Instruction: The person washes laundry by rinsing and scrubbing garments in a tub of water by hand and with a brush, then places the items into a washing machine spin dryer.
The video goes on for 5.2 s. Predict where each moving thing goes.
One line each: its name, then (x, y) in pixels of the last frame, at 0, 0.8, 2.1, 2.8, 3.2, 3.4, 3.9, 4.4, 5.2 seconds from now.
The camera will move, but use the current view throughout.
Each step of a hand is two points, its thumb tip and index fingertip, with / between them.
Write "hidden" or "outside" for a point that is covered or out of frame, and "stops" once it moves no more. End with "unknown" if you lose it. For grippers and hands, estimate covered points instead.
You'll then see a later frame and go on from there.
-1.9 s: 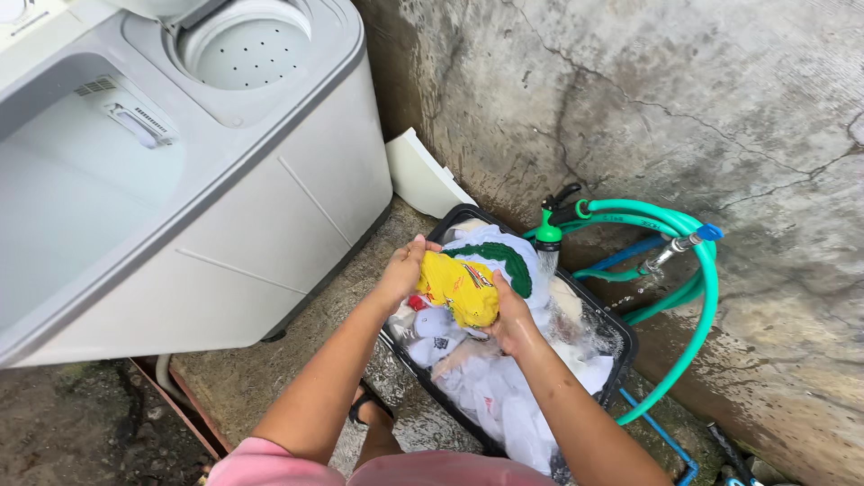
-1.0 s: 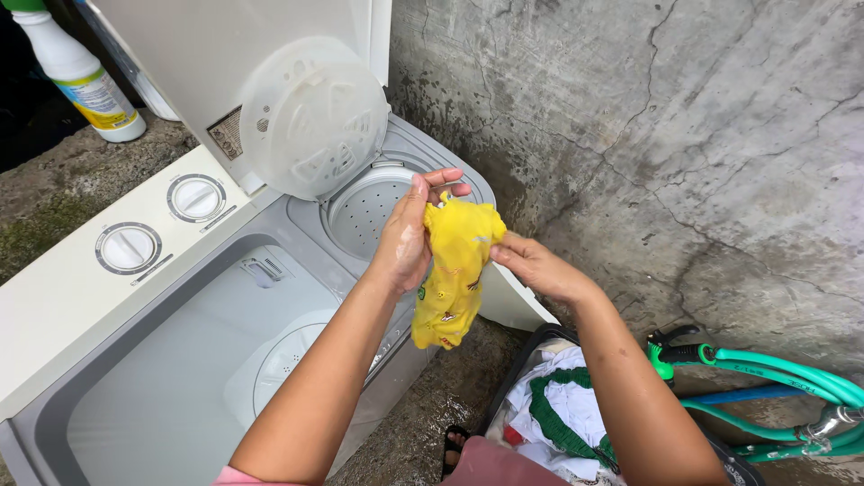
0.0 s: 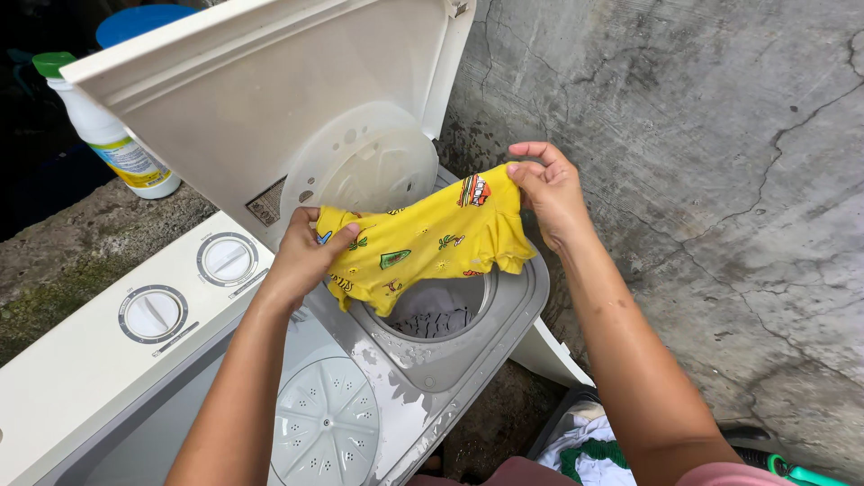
yellow printed garment: (425, 240) (437, 294) (491, 325) hidden hidden hidden hidden hidden hidden
left hand: (355, 229)/(327, 217) (394, 300)/(392, 287) (662, 436)/(652, 431) outside outside outside outside outside outside
right hand: (512, 170)/(514, 154) (471, 268)/(459, 264) (670, 440)/(662, 423) outside outside outside outside outside outside

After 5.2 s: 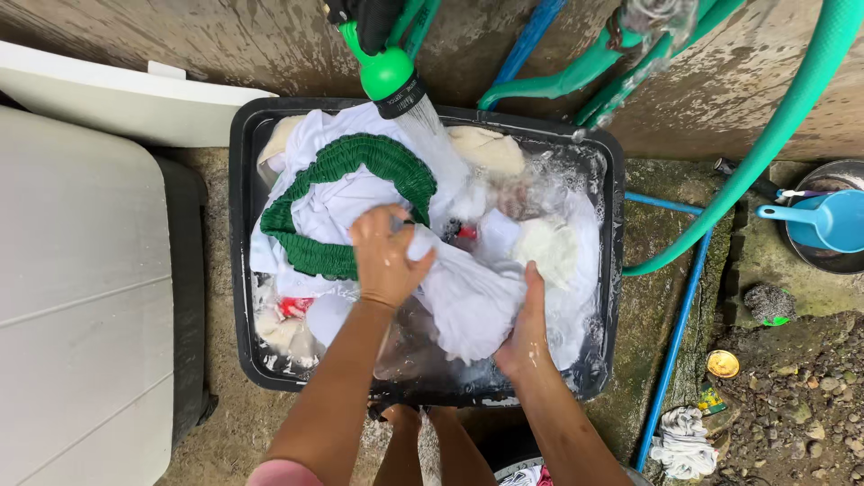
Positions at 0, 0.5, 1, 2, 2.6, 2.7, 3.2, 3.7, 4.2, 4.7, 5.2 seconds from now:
white shirt with teal logo: (467, 300) (443, 260) (459, 267) (517, 271) (474, 281) (480, 297) (475, 281) (797, 464) hidden (667, 321) (559, 298)
left hand: (429, 249)/(414, 236) (464, 331)/(432, 298) (485, 255)/(478, 273) (496, 309)/(472, 316) (534, 313)/(523, 319) (456, 253)/(451, 256) (460, 304)/(441, 268) (547, 362)/(509, 246) (622, 245)/(560, 190) (504, 256)/(519, 217) (461, 298)/(450, 280)
right hand: (495, 275)/(485, 283) (497, 296)/(488, 298) (501, 271)/(487, 261) (613, 243)/(565, 245) (502, 259)/(495, 253) (517, 261)/(505, 281) (499, 289)/(506, 273) outside/(752, 350) unknown

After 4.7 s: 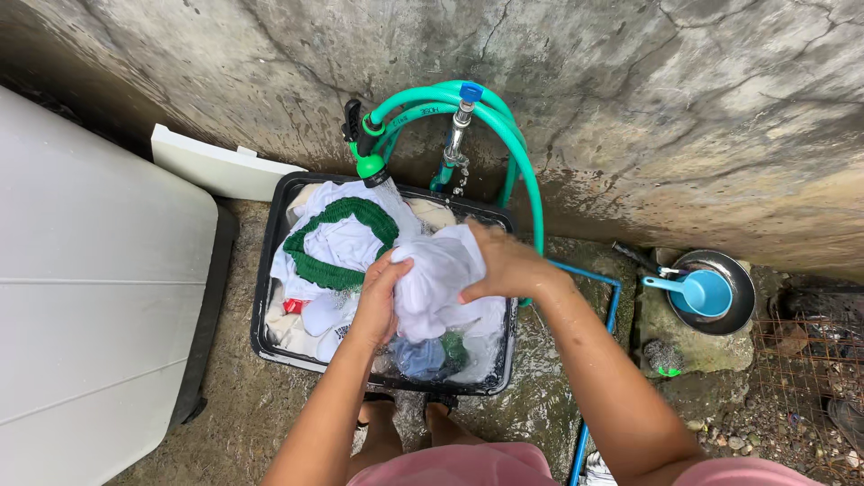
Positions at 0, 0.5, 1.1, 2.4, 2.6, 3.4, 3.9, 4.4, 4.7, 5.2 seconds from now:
white shirt with teal logo: (437, 281) (419, 280) (404, 275) (531, 214) (516, 220) (392, 292) (436, 284) (396, 299) (423, 266) (416, 290)
left hand: (404, 265)/(416, 252) (393, 291)/(394, 288) (378, 257)/(390, 233) (352, 333)/(324, 271) (264, 310)/(309, 279) (364, 294)/(342, 248) (398, 305)/(405, 288) (384, 322)/(398, 274) (303, 290)/(310, 277) (378, 325)/(382, 308)
right hand: (456, 288)/(469, 220) (461, 234)/(456, 227) (423, 277)/(414, 261) (661, 110)/(647, 121) (649, 101)/(629, 91) (448, 251)/(434, 256) (476, 239)/(482, 237) (425, 269)/(403, 266) (548, 205)/(524, 203) (403, 320)/(400, 297)

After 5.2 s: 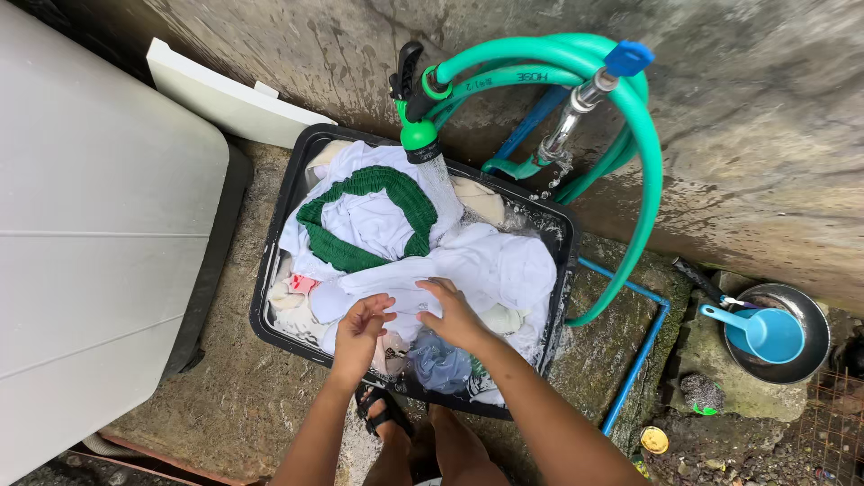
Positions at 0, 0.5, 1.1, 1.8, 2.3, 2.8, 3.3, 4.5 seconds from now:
white shirt with teal logo: (439, 281) (469, 292) (471, 293) (464, 301) (455, 297) (495, 282) (545, 307) (533, 301)
left hand: (391, 324)/(397, 302) (418, 331)/(435, 307) (448, 307)/(436, 271) (406, 291)/(405, 276) (427, 316)/(420, 295) (413, 294)/(400, 280) (594, 319)/(593, 253) (470, 310)/(479, 243)
right hand: (420, 317)/(418, 288) (443, 311)/(447, 298) (475, 361)/(462, 340) (530, 310)/(517, 289) (476, 315)/(468, 309) (647, 267)/(621, 265) (556, 297)/(573, 196) (630, 344)/(612, 324)

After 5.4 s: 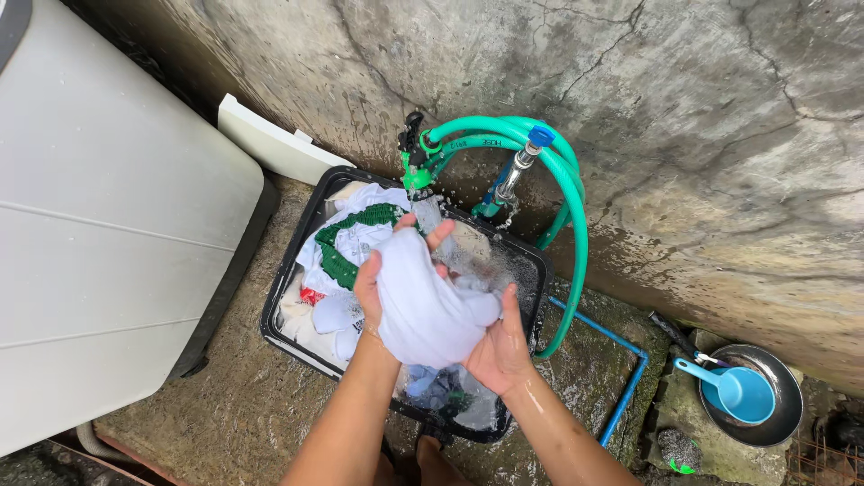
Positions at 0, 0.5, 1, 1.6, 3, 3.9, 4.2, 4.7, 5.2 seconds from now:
white shirt with teal logo: (425, 304) (399, 315) (340, 319) outside outside outside outside outside outside
left hand: (368, 250)/(410, 224) (434, 247)/(438, 275) (368, 246)/(376, 270) outside outside outside outside outside outside
right hand: (512, 286)/(456, 282) (355, 393)/(369, 379) (344, 369)/(352, 354) outside outside outside outside/(16, 81) (9, 148)/(16, 139) outside

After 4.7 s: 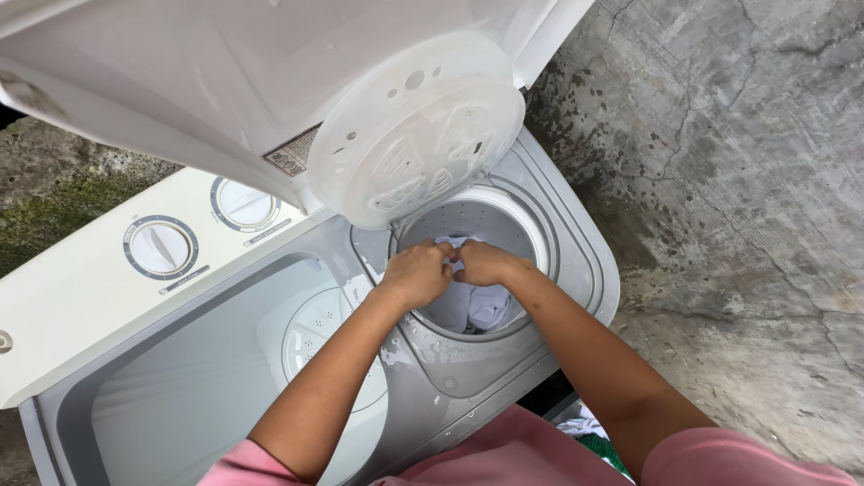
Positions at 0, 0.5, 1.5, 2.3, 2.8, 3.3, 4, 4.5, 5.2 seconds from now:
white shirt with teal logo: (473, 290) (488, 303) hidden hidden hidden hidden hidden hidden hidden
left hand: (445, 268)/(449, 258) (571, 313)/(578, 291) outside outside outside outside outside outside outside
right hand: (454, 279)/(451, 260) (587, 335)/(572, 329) outside outside outside outside outside outside outside

